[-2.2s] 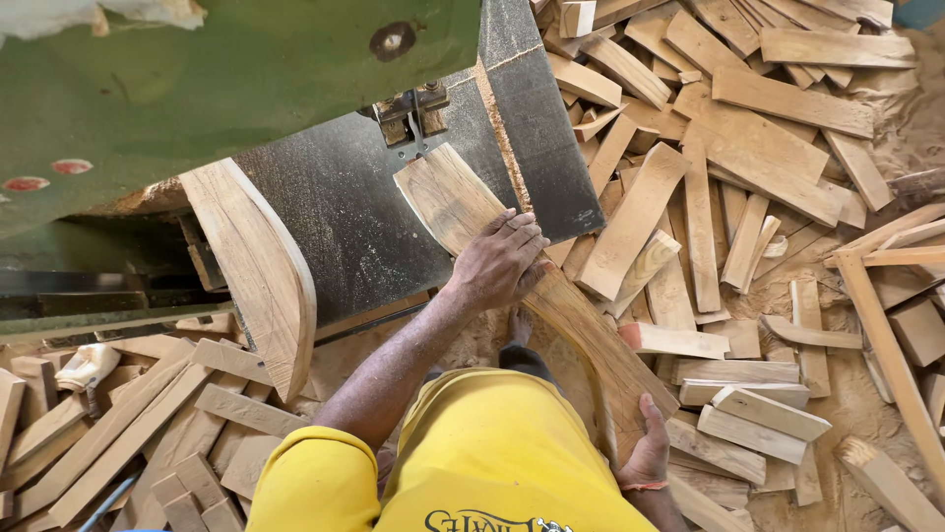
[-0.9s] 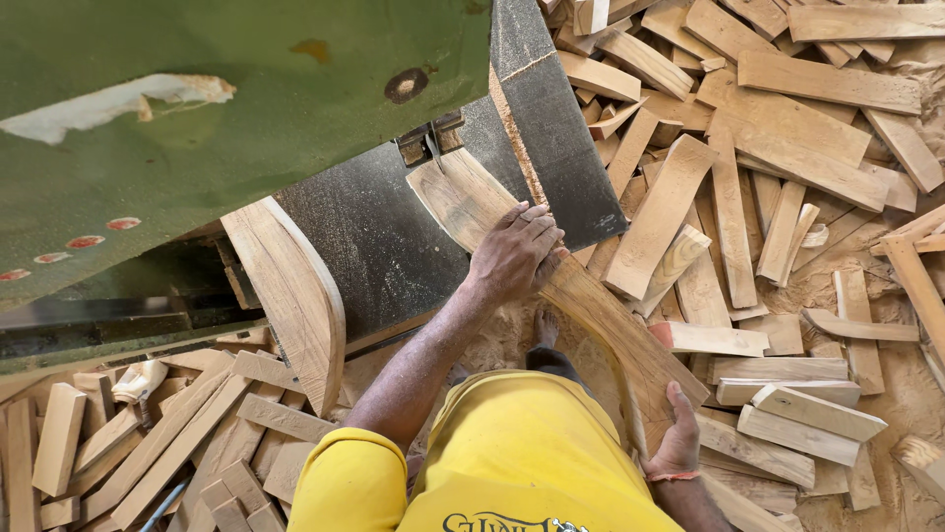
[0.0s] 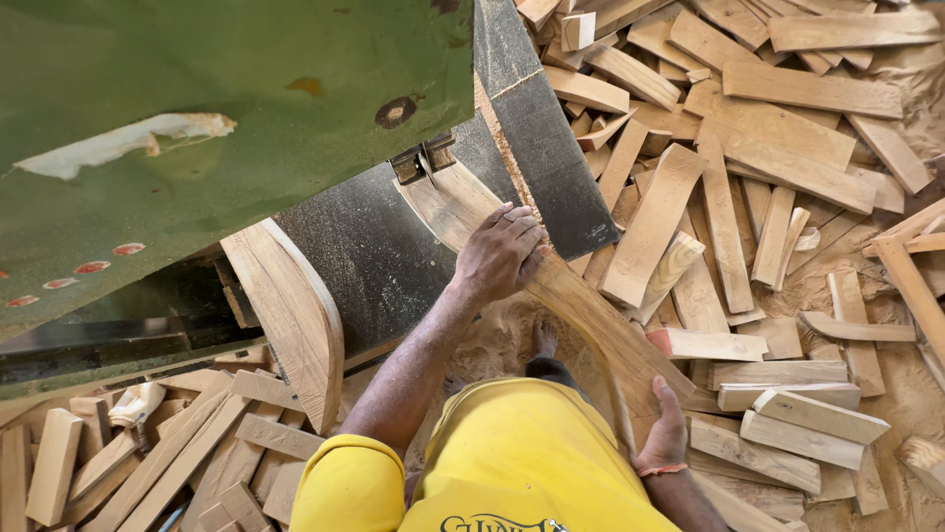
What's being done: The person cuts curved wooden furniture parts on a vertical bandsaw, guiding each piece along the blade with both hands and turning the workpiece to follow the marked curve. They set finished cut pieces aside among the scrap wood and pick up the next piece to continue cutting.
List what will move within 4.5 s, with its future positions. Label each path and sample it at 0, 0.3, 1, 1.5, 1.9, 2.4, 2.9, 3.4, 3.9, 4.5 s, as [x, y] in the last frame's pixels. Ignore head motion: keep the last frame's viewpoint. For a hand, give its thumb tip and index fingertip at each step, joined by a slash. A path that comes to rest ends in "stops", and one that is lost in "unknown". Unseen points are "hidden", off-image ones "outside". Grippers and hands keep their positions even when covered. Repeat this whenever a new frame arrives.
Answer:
curved wooden board with a marked cutting line: [560, 290] [539, 299] [521, 319] [541, 325] [538, 319] [530, 319] [520, 320] [517, 318] [514, 308] [517, 265]
left hand: [543, 248]/[538, 231] [528, 266]/[523, 249] [535, 308]/[517, 279] [559, 320]/[539, 299] [556, 310]/[535, 294] [549, 307]/[532, 291] [538, 305]/[527, 289] [536, 302]/[519, 289] [536, 300]/[523, 286] [525, 331]/[515, 304]
right hand: [659, 380]/[641, 364] [640, 399]/[624, 381] [611, 409]/[596, 393] [617, 407]/[605, 396] [613, 401]/[603, 389] [606, 401]/[593, 392] [596, 403]/[584, 395] [589, 404]/[575, 395] [585, 402]/[561, 402] [630, 370]/[623, 349]

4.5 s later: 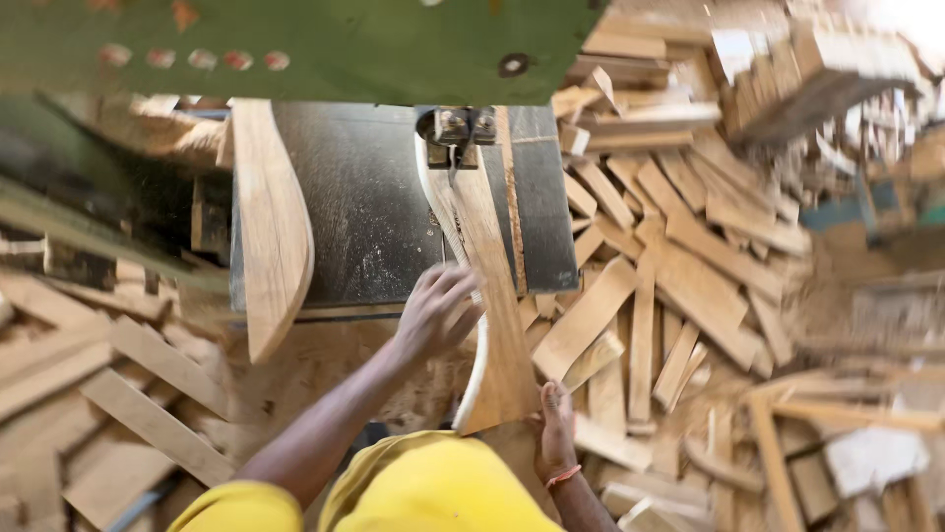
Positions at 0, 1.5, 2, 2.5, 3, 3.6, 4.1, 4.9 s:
curved wooden board with a marked cutting line: [484, 263] [472, 258] [469, 259] [467, 259] [463, 258] [461, 251] [457, 245] [458, 230]
left hand: [479, 307]/[477, 283] [479, 388]/[470, 359] [471, 393]/[463, 363] [467, 395]/[461, 364] [461, 388]/[454, 358] [456, 376]/[455, 350] [452, 364]/[447, 342] [445, 361]/[443, 334]
right hand: [550, 376]/[545, 369] [484, 328]/[486, 297] [479, 335]/[483, 300] [474, 337]/[479, 302] [469, 329]/[480, 292] [465, 317]/[474, 284] [462, 308]/[474, 275] [460, 303]/[470, 274]

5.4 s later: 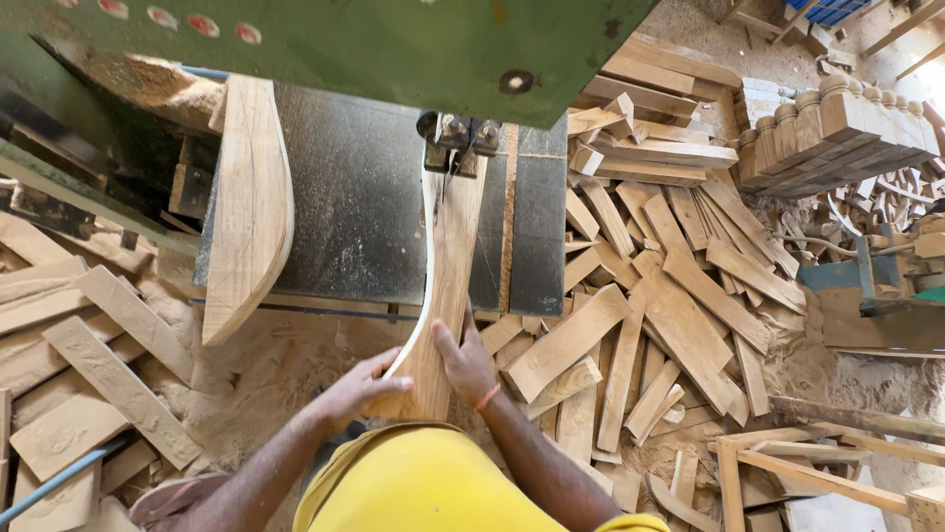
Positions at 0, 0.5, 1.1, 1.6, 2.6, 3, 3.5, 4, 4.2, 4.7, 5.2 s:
curved wooden board with a marked cutting line: [453, 244] [455, 242] [455, 234] [456, 240] [453, 236] [454, 229] [454, 220] [454, 215] [452, 215] [445, 220] [446, 226]
left hand: [411, 379]/[417, 352] [412, 372]/[419, 348] [414, 362]/[421, 340] [405, 385]/[390, 316] [394, 404]/[388, 334] [398, 393]/[390, 328] [403, 386]/[393, 321] [404, 376]/[394, 312] [404, 373]/[394, 307] [393, 367]/[388, 302] [393, 366]/[393, 301]
right hand: [437, 322]/[451, 293] [440, 317]/[450, 288] [440, 304]/[452, 277] [409, 363]/[467, 307] [420, 350]/[457, 313] [422, 342]/[457, 306] [424, 332]/[459, 297] [425, 323]/[460, 289] [426, 318]/[458, 285] [421, 312]/[456, 279] [449, 310]/[455, 296]

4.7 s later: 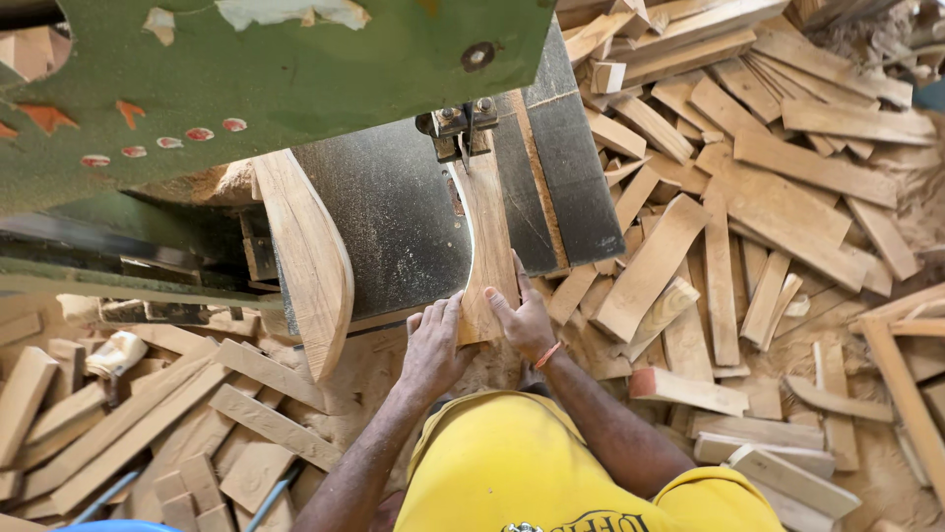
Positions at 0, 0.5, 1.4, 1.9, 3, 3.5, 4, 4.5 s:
left hand: [481, 351]/[456, 292] [480, 350]/[460, 291] [481, 337]/[461, 279] [484, 328]/[460, 270] [489, 310]/[460, 254] [491, 301]/[460, 247] [469, 294]/[451, 262] [472, 302]/[460, 272]
right hand: [489, 293]/[512, 250] [515, 282]/[516, 267] [533, 275]/[518, 278] [532, 266]/[521, 254] [528, 245]/[520, 231] [529, 237]/[520, 222] [527, 230]/[517, 220] [531, 239]/[521, 229]

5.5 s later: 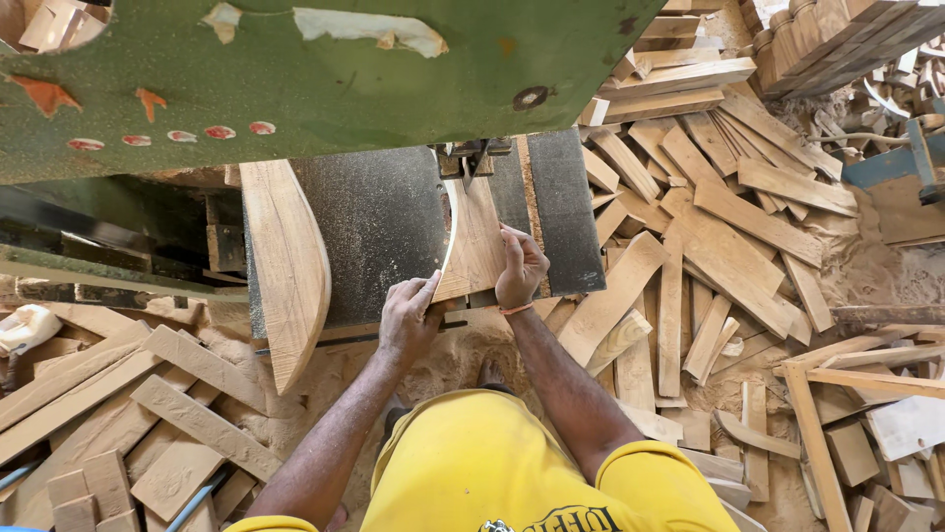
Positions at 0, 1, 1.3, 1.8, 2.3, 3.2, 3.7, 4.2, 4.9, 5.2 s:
left hand: [449, 303]/[436, 270] [455, 293]/[446, 262] [460, 288]/[446, 259] [460, 279]/[446, 251] [467, 280]/[451, 253] [473, 272]/[454, 245] [473, 274]/[455, 247] [480, 281]/[461, 257] [482, 265]/[460, 240] [484, 258]/[458, 235]
right hand: [513, 236]/[502, 229] [519, 221]/[505, 220] [519, 215]/[504, 216] [517, 201]/[504, 201] [521, 199]/[506, 200] [511, 187]/[505, 198] [517, 192]/[504, 194] [516, 204]/[512, 214] [509, 183]/[506, 191] [507, 178]/[505, 183]

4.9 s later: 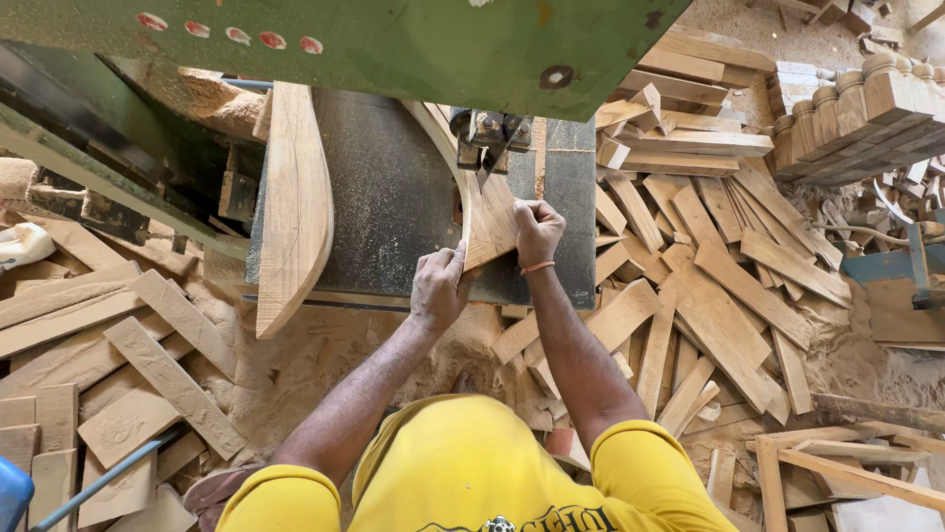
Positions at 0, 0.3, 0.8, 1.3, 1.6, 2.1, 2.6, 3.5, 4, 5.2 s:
curved wooden board with a marked cutting line: [483, 189] [483, 186] [482, 192] [480, 192] [480, 189] [481, 192] [479, 187] [490, 200] [494, 214] [511, 220]
left hand: [478, 266]/[462, 238] [481, 260]/[461, 233] [475, 262]/[458, 234] [476, 257]/[455, 229] [476, 253]/[457, 224] [478, 270]/[463, 240] [468, 273]/[459, 239] [461, 341]/[461, 305] [469, 343]/[466, 308] [482, 338]/[483, 306]
right hand: [519, 193]/[515, 200] [518, 187]/[515, 192] [514, 187]/[510, 192] [510, 180]/[507, 189] [511, 178]/[508, 187] [516, 200]/[516, 215] [515, 209]/[515, 226] [520, 278]/[525, 277] [526, 275]/[528, 273] [542, 281]/[541, 281]

